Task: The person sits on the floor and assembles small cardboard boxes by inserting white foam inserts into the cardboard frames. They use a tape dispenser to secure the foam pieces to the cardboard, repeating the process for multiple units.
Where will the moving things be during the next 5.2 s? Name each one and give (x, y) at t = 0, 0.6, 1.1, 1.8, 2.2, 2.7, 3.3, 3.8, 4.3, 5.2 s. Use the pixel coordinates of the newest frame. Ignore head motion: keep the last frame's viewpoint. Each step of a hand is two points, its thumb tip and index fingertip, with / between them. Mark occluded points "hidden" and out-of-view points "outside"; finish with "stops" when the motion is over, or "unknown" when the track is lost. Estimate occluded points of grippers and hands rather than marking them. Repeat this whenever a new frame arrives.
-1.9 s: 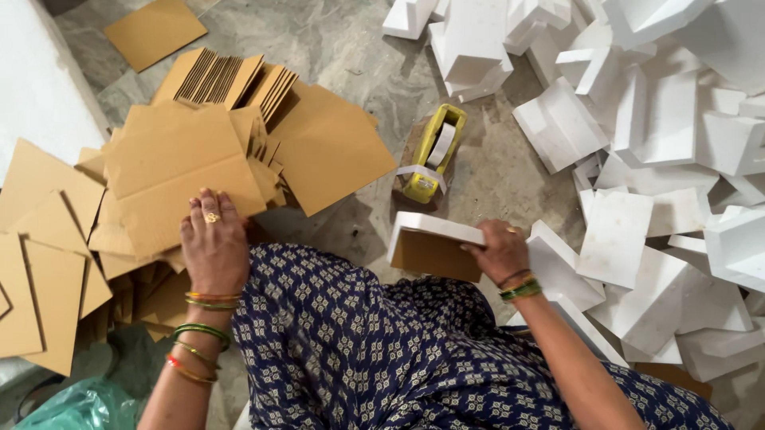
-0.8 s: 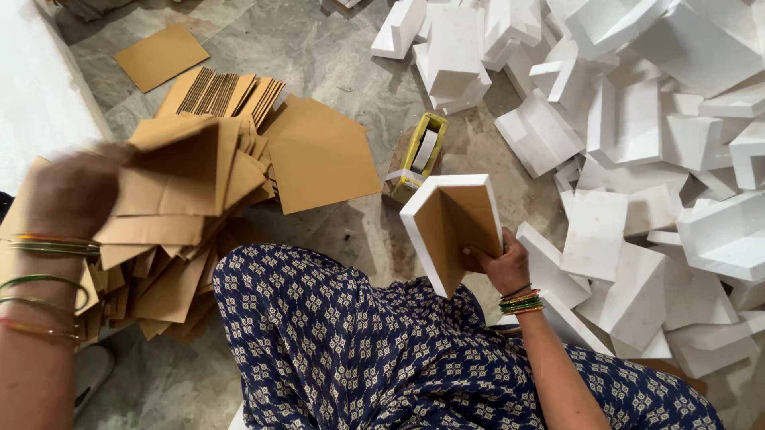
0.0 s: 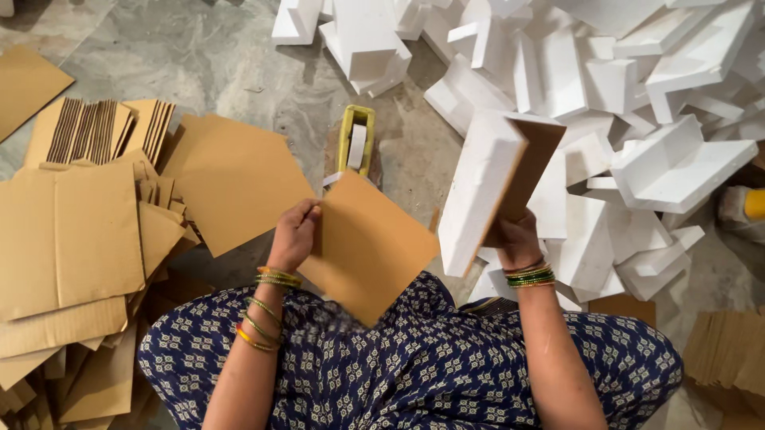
white L-shaped foam piece with cardboard lining: (496, 189) (377, 248) (368, 237) (363, 263) (366, 268) (361, 263) (357, 244) (362, 241) (361, 246) (353, 239)
creased brown cardboard sheet: (365, 245) (330, 299) (345, 274) (363, 226) (369, 229) (358, 244) (356, 223) (360, 222) (359, 227) (353, 218)
yellow tape dispenser: (355, 146) (355, 146) (355, 146) (355, 146) (355, 146) (355, 146) (355, 146) (355, 146) (360, 161) (358, 151)
left hand: (316, 210)/(320, 210) (339, 245)/(358, 244) (325, 223)/(342, 216) (312, 222)/(339, 222) (319, 231)/(344, 232) (326, 225)/(342, 236) (344, 229)/(347, 226) (350, 235)/(350, 225) (349, 247)/(347, 232) (350, 242)/(350, 225)
right hand: (499, 216)/(495, 200) (407, 267)/(407, 229) (398, 250)/(411, 225) (396, 266)/(401, 237) (395, 268)/(398, 239) (391, 257)/(393, 236) (370, 229)/(367, 218) (359, 230)/(386, 191) (365, 208)/(379, 179) (381, 177)/(375, 175)

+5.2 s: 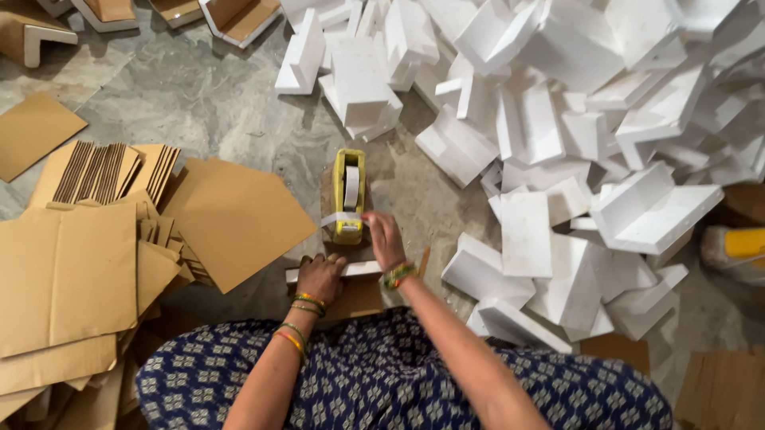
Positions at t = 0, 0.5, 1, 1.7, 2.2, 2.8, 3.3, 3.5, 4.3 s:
white L-shaped foam piece with cardboard lining: (344, 281) (342, 281) (343, 284) (341, 286) (336, 289) (334, 288) (332, 288) (338, 302) (356, 292)
left hand: (341, 284)/(342, 266) (340, 285)/(343, 266) (340, 287)/(343, 270) (340, 288)/(344, 269) (337, 292)/(336, 269) (344, 290)/(334, 270) (349, 292)/(336, 269) (347, 300)/(338, 274) (337, 292)/(329, 260)
right hand: (372, 220)/(367, 218) (365, 301)/(367, 295) (356, 309)/(359, 303) (357, 310)/(360, 305) (357, 298)/(362, 294) (381, 263)/(380, 261) (360, 272)/(362, 268) (366, 274)/(363, 268) (393, 284)/(386, 273)

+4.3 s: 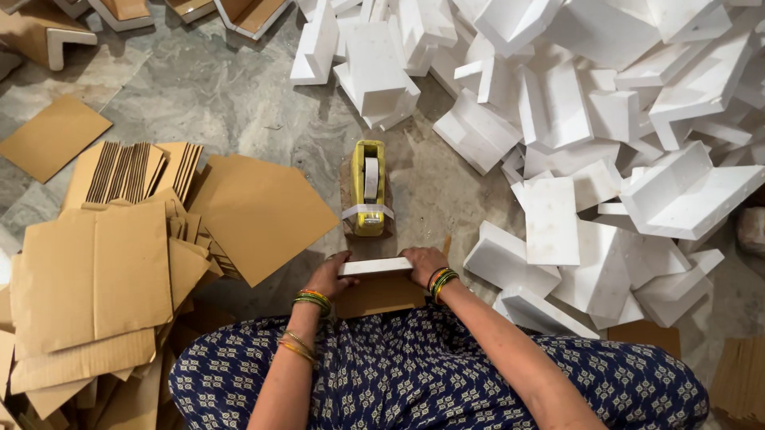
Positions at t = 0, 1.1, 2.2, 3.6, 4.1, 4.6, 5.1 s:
white L-shaped foam piece with cardboard lining: (375, 281) (390, 279) (396, 278) (393, 277) (393, 287) (391, 285) (389, 279)
left hand: (356, 281)/(347, 250) (358, 275)/(357, 257) (364, 286)/(360, 260) (364, 276)/(357, 256) (370, 282)/(365, 256) (370, 288)/(359, 270) (357, 289)/(354, 270)
right hand: (412, 271)/(405, 261) (372, 204)/(376, 206) (367, 290)/(369, 282) (362, 250)/(372, 236) (367, 251)/(373, 242) (382, 268)/(387, 260) (394, 272)/(390, 252)

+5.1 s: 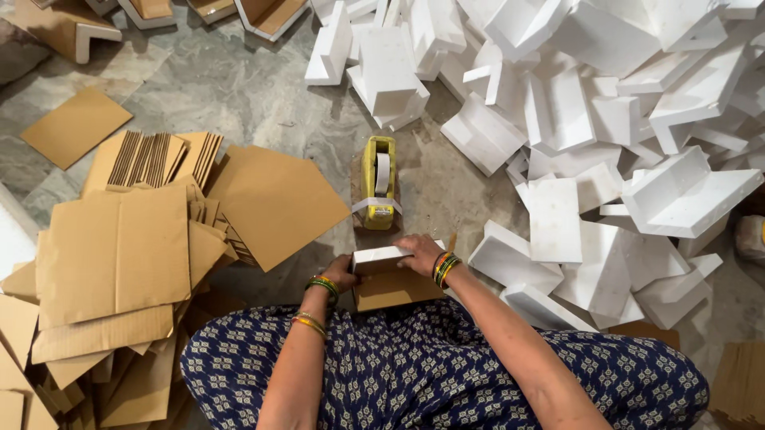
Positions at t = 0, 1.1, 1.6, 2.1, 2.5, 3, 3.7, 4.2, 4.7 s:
white L-shaped foam piece with cardboard lining: (394, 271) (356, 273) (367, 272) (368, 274) (366, 274) (369, 274) (367, 278) (352, 281) (352, 283)
left hand: (362, 280)/(360, 261) (368, 270)/(370, 252) (375, 265)/(384, 252) (373, 270)/(383, 253) (370, 271)/(381, 253) (370, 274)/(381, 254) (384, 274)/(379, 259) (373, 280)/(371, 262) (372, 281)/(369, 264)
right hand: (400, 264)/(397, 244) (344, 213)/(343, 197) (387, 197)/(388, 202) (404, 268)/(404, 261) (396, 283)/(398, 272) (397, 291)/(406, 278) (395, 284)/(401, 272) (394, 231)/(386, 235) (390, 231)/(386, 232)

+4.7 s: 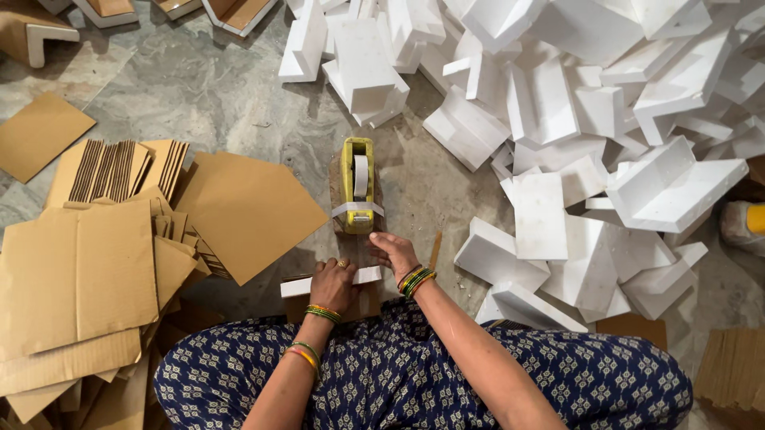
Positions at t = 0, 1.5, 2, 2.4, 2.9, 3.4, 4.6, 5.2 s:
white L-shaped foam piece with cardboard lining: (335, 293) (345, 294) (351, 295) (368, 274) (383, 271) (382, 279) (392, 274) (393, 272)
left hand: (355, 290)/(352, 273) (354, 289)/(360, 277) (364, 285)/(360, 274) (338, 281)/(331, 241) (346, 269)/(345, 248) (352, 274)/(351, 256) (353, 276)/(354, 259) (355, 278)/(355, 264)
right hand: (372, 238)/(369, 237) (373, 268)/(375, 261) (378, 295)/(373, 270) (397, 277)/(395, 259) (412, 275)/(410, 252) (362, 203)/(364, 204) (364, 292)/(372, 285) (375, 295)/(375, 287)

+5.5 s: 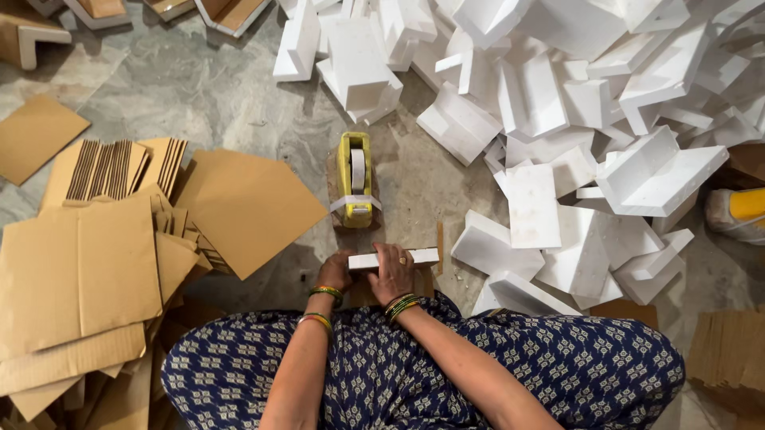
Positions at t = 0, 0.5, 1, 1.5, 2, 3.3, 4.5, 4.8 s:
white L-shaped foam piece with cardboard lining: (393, 269) (393, 269) (387, 275) (387, 276) (387, 276) (417, 240) hidden hidden
left hand: (351, 273)/(354, 255) (356, 276)/(356, 255) (355, 282)/(355, 259) (360, 281)/(352, 247) (363, 284)/(357, 263) (378, 249)/(396, 261) (294, 244)/(322, 253) (333, 243)/(346, 245)
right hand: (368, 273)/(377, 243) (376, 271)/(375, 242) (356, 236)/(363, 238) (356, 257)/(362, 246) (357, 243)/(367, 239) (476, 218)/(467, 197) outside (361, 90)/(365, 80)

